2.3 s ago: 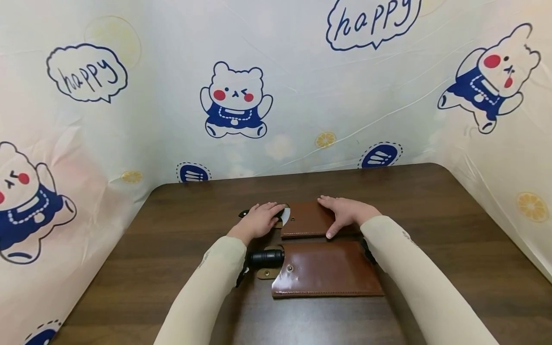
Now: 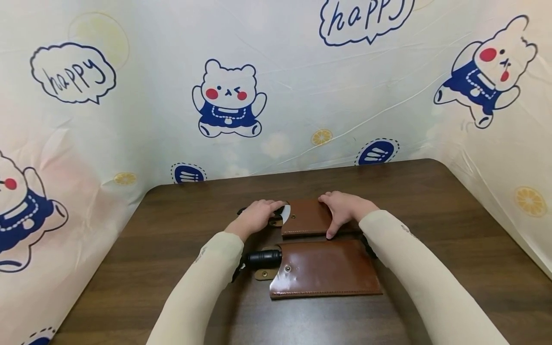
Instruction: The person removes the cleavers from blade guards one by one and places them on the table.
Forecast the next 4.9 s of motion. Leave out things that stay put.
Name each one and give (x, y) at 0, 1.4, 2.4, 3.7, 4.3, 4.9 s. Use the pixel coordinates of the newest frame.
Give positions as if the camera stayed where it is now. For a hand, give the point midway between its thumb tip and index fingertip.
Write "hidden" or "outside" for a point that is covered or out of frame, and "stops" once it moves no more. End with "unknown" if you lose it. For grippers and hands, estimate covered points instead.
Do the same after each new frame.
curved brown leather blade guard: (321, 218) (326, 217) (324, 217) (331, 217) (334, 219) (337, 220)
left hand: (272, 210) (272, 211) (271, 210) (265, 210) (263, 212) (259, 213)
right hand: (314, 217) (321, 215) (321, 215) (328, 216) (330, 219) (332, 219)

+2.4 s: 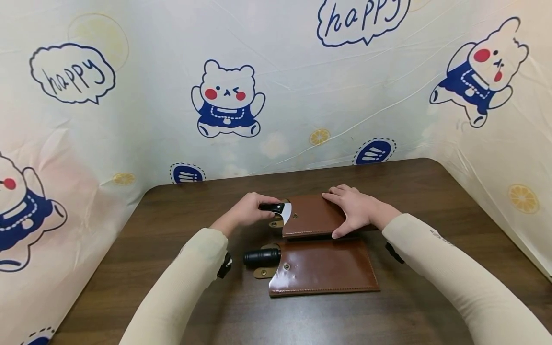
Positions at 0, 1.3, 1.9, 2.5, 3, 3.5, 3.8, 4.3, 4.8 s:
silver cleaver with black riveted handle: (285, 211) (286, 215) (286, 217) (283, 219) (279, 218) (276, 219) (274, 220) stops
curved brown leather blade guard: (323, 216) (329, 216) (332, 217) (335, 219) (337, 218) (339, 219) stops
left hand: (270, 209) (264, 209) (262, 211) (257, 212) (253, 212) (250, 213) (249, 214) stops
right hand: (319, 214) (326, 215) (329, 217) (330, 218) (333, 218) (335, 220) stops

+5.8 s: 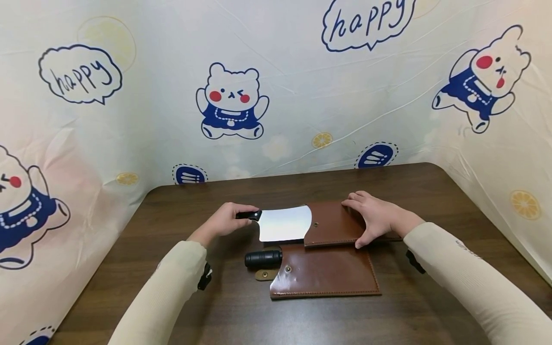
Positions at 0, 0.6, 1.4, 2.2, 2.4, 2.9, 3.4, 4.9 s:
silver cleaver with black riveted handle: (272, 223) (270, 224) (268, 222) (266, 223) (266, 223) (264, 223) (262, 222) (255, 222)
curved brown leather blade guard: (346, 223) (347, 223) (349, 221) (351, 221) (351, 221) (352, 221) (352, 220) (357, 220)
left hand: (246, 216) (245, 217) (242, 215) (240, 217) (240, 216) (239, 216) (237, 216) (228, 216)
right hand: (341, 223) (342, 221) (344, 218) (346, 220) (346, 220) (346, 221) (346, 220) (353, 222)

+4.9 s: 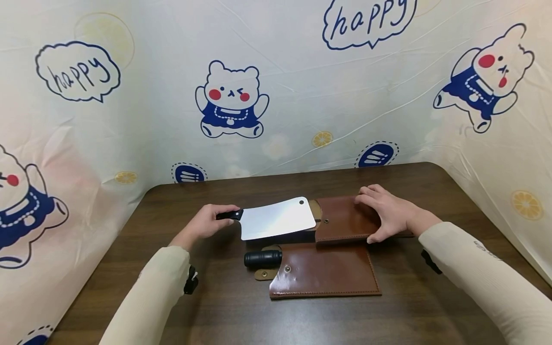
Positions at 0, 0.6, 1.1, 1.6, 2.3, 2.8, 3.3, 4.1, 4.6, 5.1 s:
silver cleaver with black riveted handle: (254, 221) (243, 222) (237, 226) (236, 226) (237, 229) stops
curved brown leather blade guard: (357, 219) (362, 215) (368, 213) (368, 213) (372, 217) (371, 218) (371, 217) (376, 220) stops
left hand: (227, 216) (216, 217) (210, 222) (208, 223) (211, 224) (212, 225) (214, 225) (235, 216) (264, 245) (266, 254)
right hand: (353, 222) (360, 219) (366, 215) (366, 215) (369, 219) (368, 219) (366, 222) (341, 225) (314, 253) (304, 266)

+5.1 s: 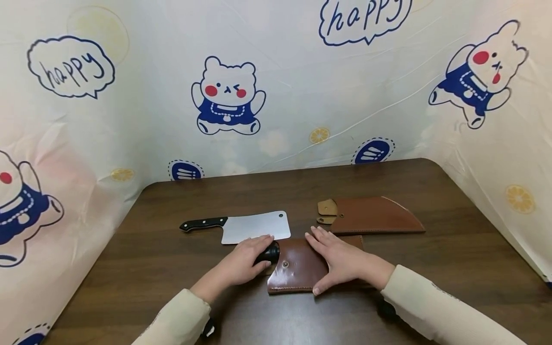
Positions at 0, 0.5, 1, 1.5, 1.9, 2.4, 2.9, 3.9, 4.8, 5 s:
dark cleaver with round black handle: (272, 253) (273, 254) (273, 253) (274, 252) (274, 252) (272, 254) (271, 254) (274, 253) (281, 261) (282, 262)
rectangular brown leather blade guard: (323, 265) (322, 265) (323, 265) (323, 264) (323, 264) (324, 264) (324, 265) (326, 265) (335, 270) (336, 270)
right hand: (301, 262) (301, 268) (300, 266) (299, 265) (299, 266) (300, 266) (300, 267) (302, 265) (312, 271) (313, 272)

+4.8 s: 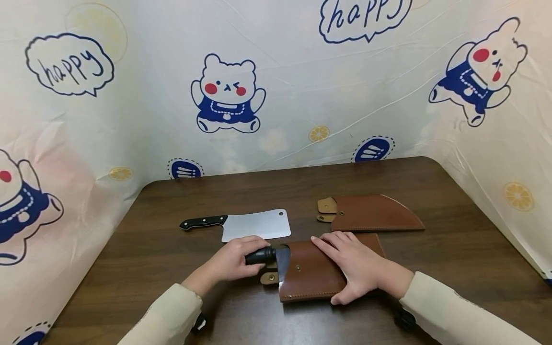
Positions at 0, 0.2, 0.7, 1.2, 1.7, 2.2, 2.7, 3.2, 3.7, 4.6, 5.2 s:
dark cleaver with round black handle: (281, 259) (282, 260) (284, 262) (284, 264) (283, 266) (284, 269) (282, 271) (281, 272) (280, 273) stops
rectangular brown leather blade guard: (336, 267) (337, 268) (341, 269) (343, 269) (346, 269) (350, 272) (355, 273) (357, 274) (359, 274) (364, 271) (370, 271)
left hand: (258, 257) (258, 257) (258, 256) (258, 256) (253, 257) (252, 259) (250, 262) (248, 263) (247, 264) stops
right hand: (312, 269) (314, 270) (317, 272) (320, 271) (322, 272) (326, 274) (330, 274) (332, 275) (334, 276) (339, 273) (345, 273)

